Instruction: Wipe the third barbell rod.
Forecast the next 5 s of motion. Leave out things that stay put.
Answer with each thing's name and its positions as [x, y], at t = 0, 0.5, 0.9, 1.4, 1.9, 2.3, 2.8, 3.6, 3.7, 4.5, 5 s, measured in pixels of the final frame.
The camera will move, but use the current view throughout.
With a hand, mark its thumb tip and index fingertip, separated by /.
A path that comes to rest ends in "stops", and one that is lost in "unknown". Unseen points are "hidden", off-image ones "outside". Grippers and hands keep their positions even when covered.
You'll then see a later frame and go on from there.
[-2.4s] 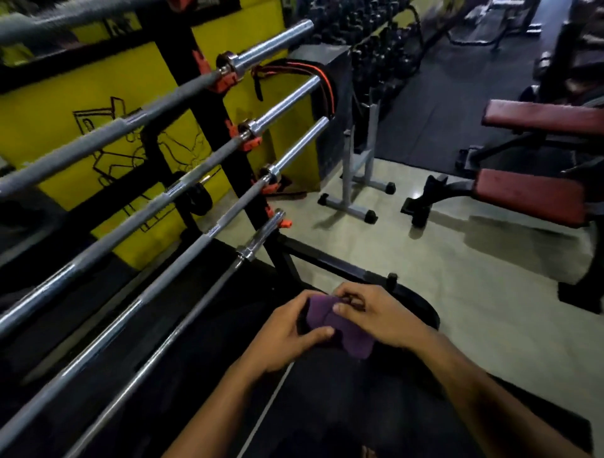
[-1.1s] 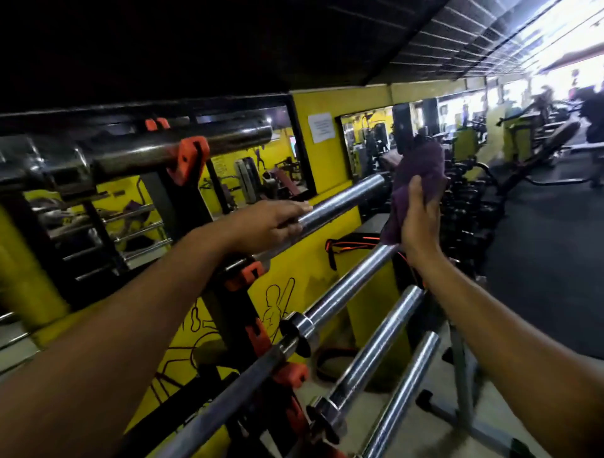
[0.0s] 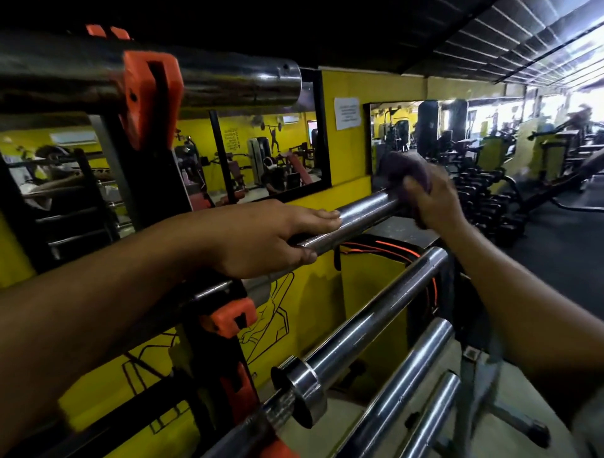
purple cloth: [406, 173] [389, 177] [359, 187] [371, 186] [349, 191] [317, 190] [299, 229] [299, 211] [267, 217] [512, 452] outside
left hand: [317, 252]/[348, 214] [320, 242]/[345, 212] [286, 254]/[311, 229] [284, 257]/[311, 232] [283, 257]/[306, 233] [207, 306]/[253, 244] [180, 311]/[241, 227] [217, 294]/[240, 230] [216, 295]/[239, 230] [511, 453]/[441, 321] outside
right hand: [402, 177]/[402, 179] [395, 164]/[389, 167] [341, 177]/[355, 195] [366, 181]/[368, 189] [334, 188]/[339, 196] [302, 180]/[307, 188] [301, 227]/[305, 226] [271, 199]/[289, 210] [256, 213]/[279, 222] [516, 344]/[465, 343] outside

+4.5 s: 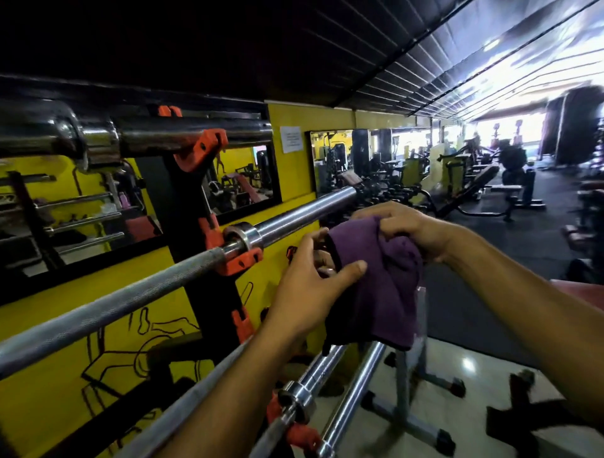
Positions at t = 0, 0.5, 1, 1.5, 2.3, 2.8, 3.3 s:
purple cloth: [375, 281] [446, 443] [441, 402] [390, 237] [332, 205] [338, 206] [345, 207]
left hand: [369, 272]/[348, 240] outside/[449, 442] [380, 378]/[397, 346] [286, 228]/[296, 201] [291, 236]/[303, 212] [288, 235]/[305, 209] [288, 231]/[305, 212]
right hand: [376, 245]/[357, 246] outside unknown

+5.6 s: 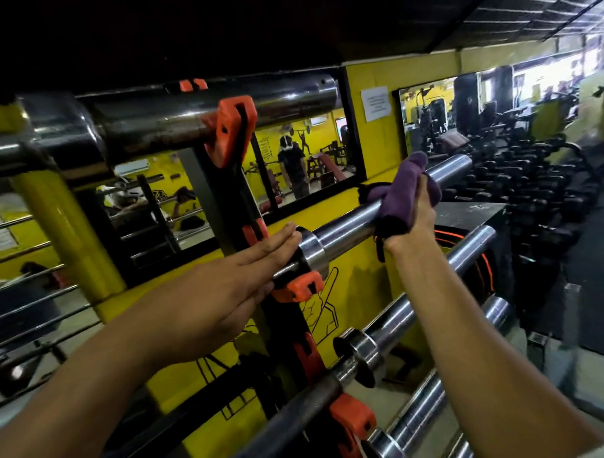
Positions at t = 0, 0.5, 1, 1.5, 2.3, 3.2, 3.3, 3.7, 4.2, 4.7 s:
purple cloth: [401, 196] [387, 201] [387, 231] [293, 238] [305, 236] [335, 304] [330, 305] [333, 252] [262, 300] [250, 297]
left hand: [274, 280]/[309, 231] [273, 282]/[307, 232] [273, 282]/[307, 231] [188, 334]/[229, 281] [187, 329]/[226, 282] [192, 318]/[226, 275] [192, 316]/[225, 273] [191, 321]/[223, 278] [181, 327]/[224, 282] [182, 331]/[232, 284]
right hand: [400, 182]/[395, 187] [391, 177]/[391, 199] [391, 212]/[376, 227] [269, 237]/[293, 221] [276, 224]/[292, 230] [335, 272]/[319, 289] [324, 268]/[317, 286] [317, 224]/[329, 227] [236, 279]/[262, 266] [238, 310]/[251, 265]

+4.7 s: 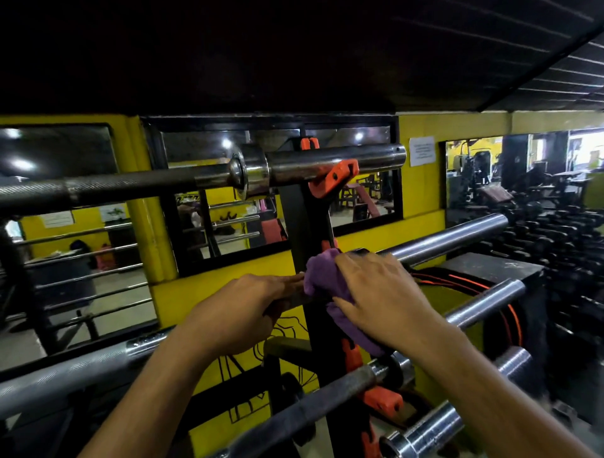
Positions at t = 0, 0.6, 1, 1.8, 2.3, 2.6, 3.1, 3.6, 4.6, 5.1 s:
purple cloth: [332, 288] [348, 251] [304, 275] [271, 283] [146, 321] [275, 277] [159, 321] [308, 345] [226, 310] [298, 289]
left hand: [281, 302]/[320, 277] [200, 327]/[236, 288] [28, 415]/[63, 371] [44, 398]/[59, 363] [37, 403]/[59, 363] [40, 399]/[56, 358] [41, 400]/[67, 358] [43, 402]/[72, 367] [48, 399]/[82, 357] [48, 400]/[85, 355]
right hand: [325, 294]/[334, 267] [334, 227]/[339, 228] [300, 255]/[322, 239] [253, 280]/[282, 268] [133, 335]/[162, 313] [264, 266]/[285, 259] [148, 303]/[165, 303] [317, 335]/[313, 316] [227, 296]/[237, 297] [300, 274]/[294, 281]

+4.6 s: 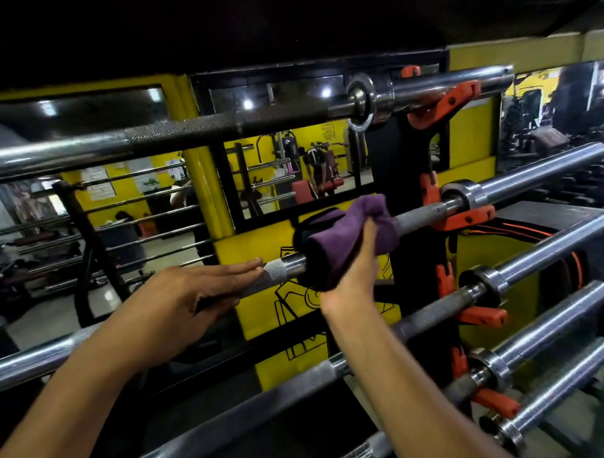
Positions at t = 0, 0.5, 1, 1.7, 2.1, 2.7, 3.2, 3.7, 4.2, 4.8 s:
purple cloth: [344, 238] [405, 219] [328, 263] [310, 290] [311, 322] [248, 283] [114, 347] [93, 349] [206, 305] outside
left hand: [240, 298]/[266, 264] [239, 299]/[268, 263] [233, 302]/[244, 264] [234, 295]/[241, 265] [233, 293]/[240, 266] outside outside outside outside outside
right hand: [350, 224]/[349, 228] [410, 205]/[396, 214] [310, 268]/[325, 229] [297, 301]/[312, 268] [304, 293]/[311, 286] [230, 267]/[263, 255] [129, 357]/[141, 307] [86, 362]/[107, 303] [189, 285]/[207, 264] outside

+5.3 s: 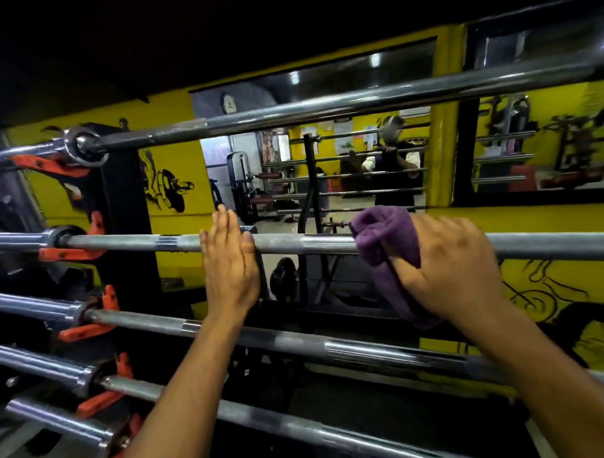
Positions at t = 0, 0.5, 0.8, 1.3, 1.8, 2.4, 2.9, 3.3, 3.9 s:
purple cloth: [389, 253] [342, 253] [274, 264] [295, 330] outside outside outside outside outside
left hand: [243, 232]/[226, 209] [236, 242]/[234, 219] [236, 256]/[237, 227] [276, 376]/[279, 332] [295, 440]/[318, 427] outside [436, 274]/[504, 228] [428, 255]/[483, 226] [430, 255]/[486, 230]
right hand: [385, 247]/[405, 238] [338, 254]/[356, 229] [277, 281]/[291, 240] [282, 331]/[306, 313] outside outside outside outside outside

